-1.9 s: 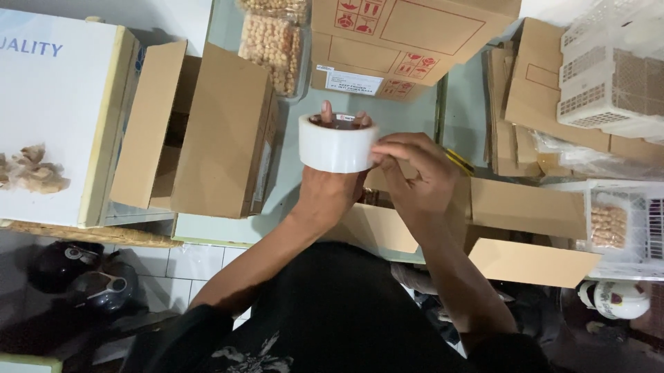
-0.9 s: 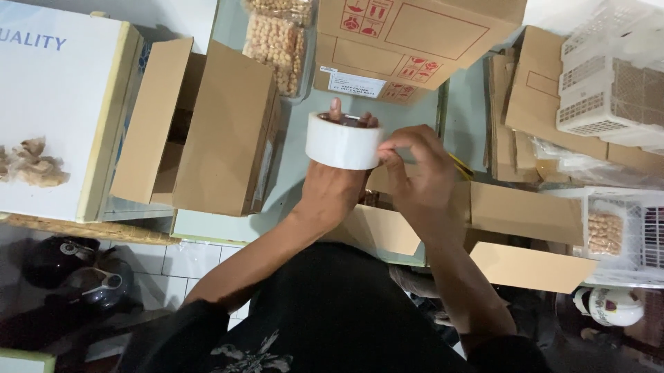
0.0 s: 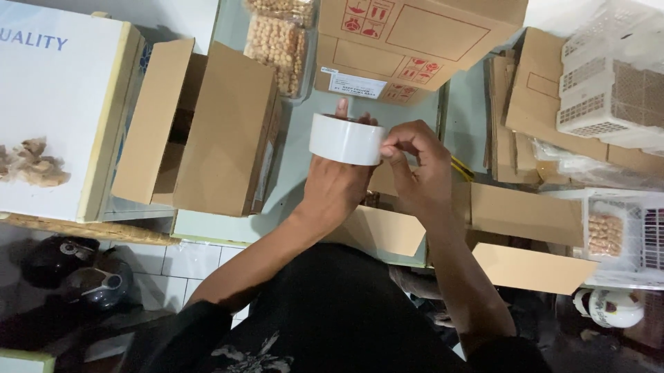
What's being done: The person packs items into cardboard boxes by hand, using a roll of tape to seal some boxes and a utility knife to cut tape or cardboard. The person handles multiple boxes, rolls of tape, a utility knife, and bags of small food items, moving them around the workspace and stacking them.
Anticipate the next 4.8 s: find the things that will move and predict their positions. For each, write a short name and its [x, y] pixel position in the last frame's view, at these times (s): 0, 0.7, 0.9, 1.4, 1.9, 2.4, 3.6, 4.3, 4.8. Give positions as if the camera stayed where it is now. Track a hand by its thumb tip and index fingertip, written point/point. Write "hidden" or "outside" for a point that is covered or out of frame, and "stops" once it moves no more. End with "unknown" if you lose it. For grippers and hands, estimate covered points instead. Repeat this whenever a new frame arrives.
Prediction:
roll of clear packing tape: [348, 140] [358, 142] [354, 142] [359, 144] [372, 147] [386, 168] [397, 177] [398, 198] [377, 172]
left hand: [379, 152]/[375, 122] [331, 136]/[362, 123] [327, 122]/[355, 118] [356, 153]/[365, 124] [388, 185]/[337, 93] [349, 163]/[358, 153] [375, 184]/[377, 144] [395, 223]/[396, 156] [387, 206]/[376, 182]
right hand: [387, 141]/[386, 142] [384, 157]/[395, 133] [380, 159]/[385, 131] [376, 171]/[371, 158] [386, 172]/[384, 153] [424, 169]/[413, 163] [430, 197]/[420, 188] [434, 225]/[425, 212] [383, 190]/[382, 189]

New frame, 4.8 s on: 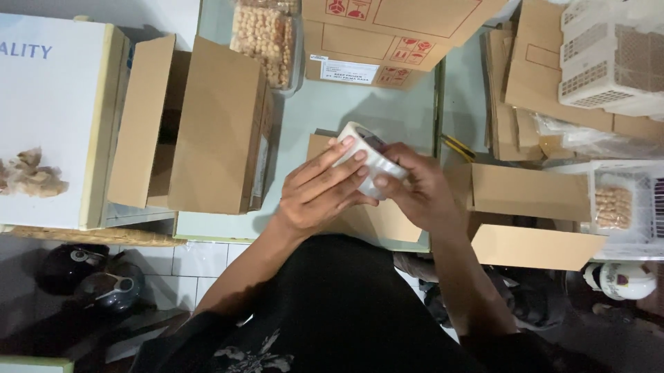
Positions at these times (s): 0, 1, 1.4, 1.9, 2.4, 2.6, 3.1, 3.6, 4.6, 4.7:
roll of clear packing tape: [369, 161] [378, 146] [377, 145] [376, 148] [378, 149] [380, 151] [388, 154] [392, 165] stops
left hand: [381, 196]/[368, 171] [381, 186]/[372, 147] [378, 184]/[368, 142] [375, 187]/[370, 153] [379, 192]/[371, 152] [380, 188]/[374, 151] [386, 185]/[380, 137] [367, 163]/[375, 157] [385, 178]/[388, 163] [386, 181]/[389, 164]
right hand: [377, 179]/[376, 178] [382, 179]/[378, 170] [376, 180]/[376, 172] [374, 184]/[372, 175] [379, 184]/[375, 175] [383, 183]/[377, 174] [396, 181]/[387, 177] [381, 186]/[385, 185] [405, 185]/[399, 191] [405, 184]/[397, 192]

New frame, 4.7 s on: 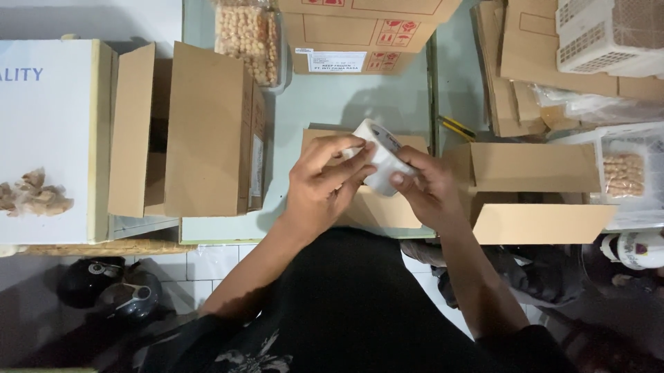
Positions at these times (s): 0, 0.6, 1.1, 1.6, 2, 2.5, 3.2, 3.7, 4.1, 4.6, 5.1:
roll of clear packing tape: [380, 156] [375, 147] [373, 147] [375, 145] [377, 144] [378, 143] [348, 151] [318, 145] [311, 146] [321, 153] [344, 146]
left hand: [373, 168]/[373, 151] [371, 161]/[372, 153] [366, 154]/[368, 156] [371, 157]/[366, 148] [368, 154]/[361, 147] [373, 161]/[347, 129] [374, 194]/[334, 114] [339, 184]/[302, 133] [336, 181]/[297, 127] [340, 189]/[311, 131] [352, 183]/[344, 120]
right hand: [393, 170]/[387, 179] [388, 175]/[382, 170] [388, 175]/[379, 166] [384, 173]/[379, 167] [382, 178]/[379, 167] [402, 175]/[390, 166] [368, 157]/[370, 152] [325, 189]/[324, 153] [318, 180]/[316, 162] [331, 186]/[329, 165] [354, 180]/[344, 151]

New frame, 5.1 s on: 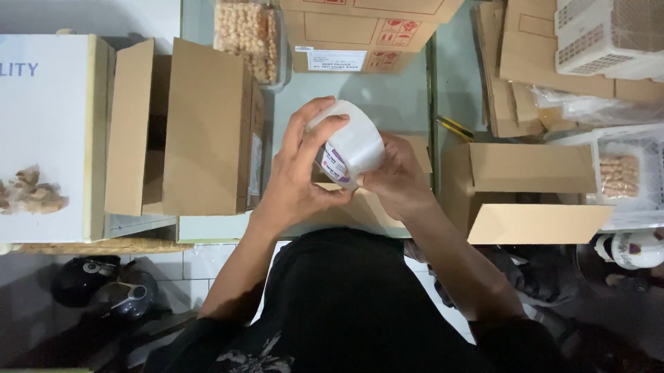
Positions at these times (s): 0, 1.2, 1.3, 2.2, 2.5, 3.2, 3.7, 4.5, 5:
roll of clear packing tape: [347, 144] [332, 158] [334, 162] [334, 176] [332, 173] [325, 170] [321, 167] [320, 154] [339, 186]
left hand: [354, 181]/[347, 118] [344, 206]/[325, 97] [341, 208]/[326, 101] [336, 220]/[338, 127] [334, 218]/[330, 124] [329, 211]/[326, 118] [324, 181]/[322, 125] [335, 161]/[315, 131] [352, 171]/[350, 169]
right hand: [355, 178]/[346, 149] [350, 162]/[340, 158] [346, 164]/[342, 160] [360, 154]/[354, 161] [365, 160]/[378, 135] [341, 154]/[341, 160] [345, 148]/[338, 113] [345, 143]/[350, 143] [341, 161]/[343, 163]

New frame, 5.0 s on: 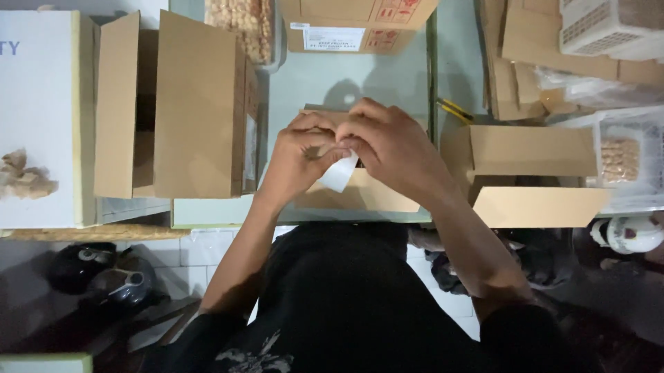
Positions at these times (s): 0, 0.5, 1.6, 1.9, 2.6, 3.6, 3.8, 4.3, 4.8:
roll of clear packing tape: [338, 166] [369, 149] [448, 156] [451, 152] [430, 132] [439, 117] [443, 115] [442, 118] [437, 121]
left hand: [351, 151]/[350, 148] [361, 125]/[364, 124] [365, 130]/[367, 142] [353, 121]/[356, 133] [365, 130]/[352, 108] [339, 110]/[334, 107] [344, 109]/[346, 106] [373, 122]/[361, 118] [365, 120]/[363, 106]
right hand: [341, 139]/[343, 142] [368, 181]/[376, 157] [430, 190]/[428, 145] [430, 182]/[430, 141] [429, 150]/[422, 120] [433, 131]/[427, 102] [437, 130]/[431, 101] [436, 132]/[433, 103] [431, 135]/[425, 106]

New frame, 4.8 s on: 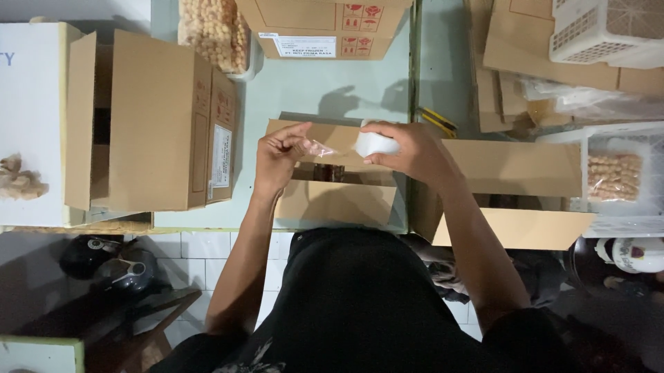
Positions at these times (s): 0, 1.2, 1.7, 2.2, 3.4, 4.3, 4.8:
roll of clear packing tape: [378, 145] [359, 149] [358, 120] [367, 110] [376, 98] [378, 94] [375, 93]
yellow utility knife: [438, 121] [438, 121] [438, 121] [438, 121] [397, 104] [375, 114] [376, 106]
left hand: [309, 141]/[308, 125] [317, 147]/[330, 144] [343, 127]/[342, 122] [348, 116]/[351, 117] [356, 109]/[358, 109] [357, 101]/[356, 109] [356, 98]/[354, 107]
right hand: [364, 162]/[362, 130] [349, 165]/[346, 133] [352, 137]/[351, 109] [362, 119]/[360, 101] [397, 111]/[400, 104] [378, 126]/[377, 107] [378, 120]/[379, 99]

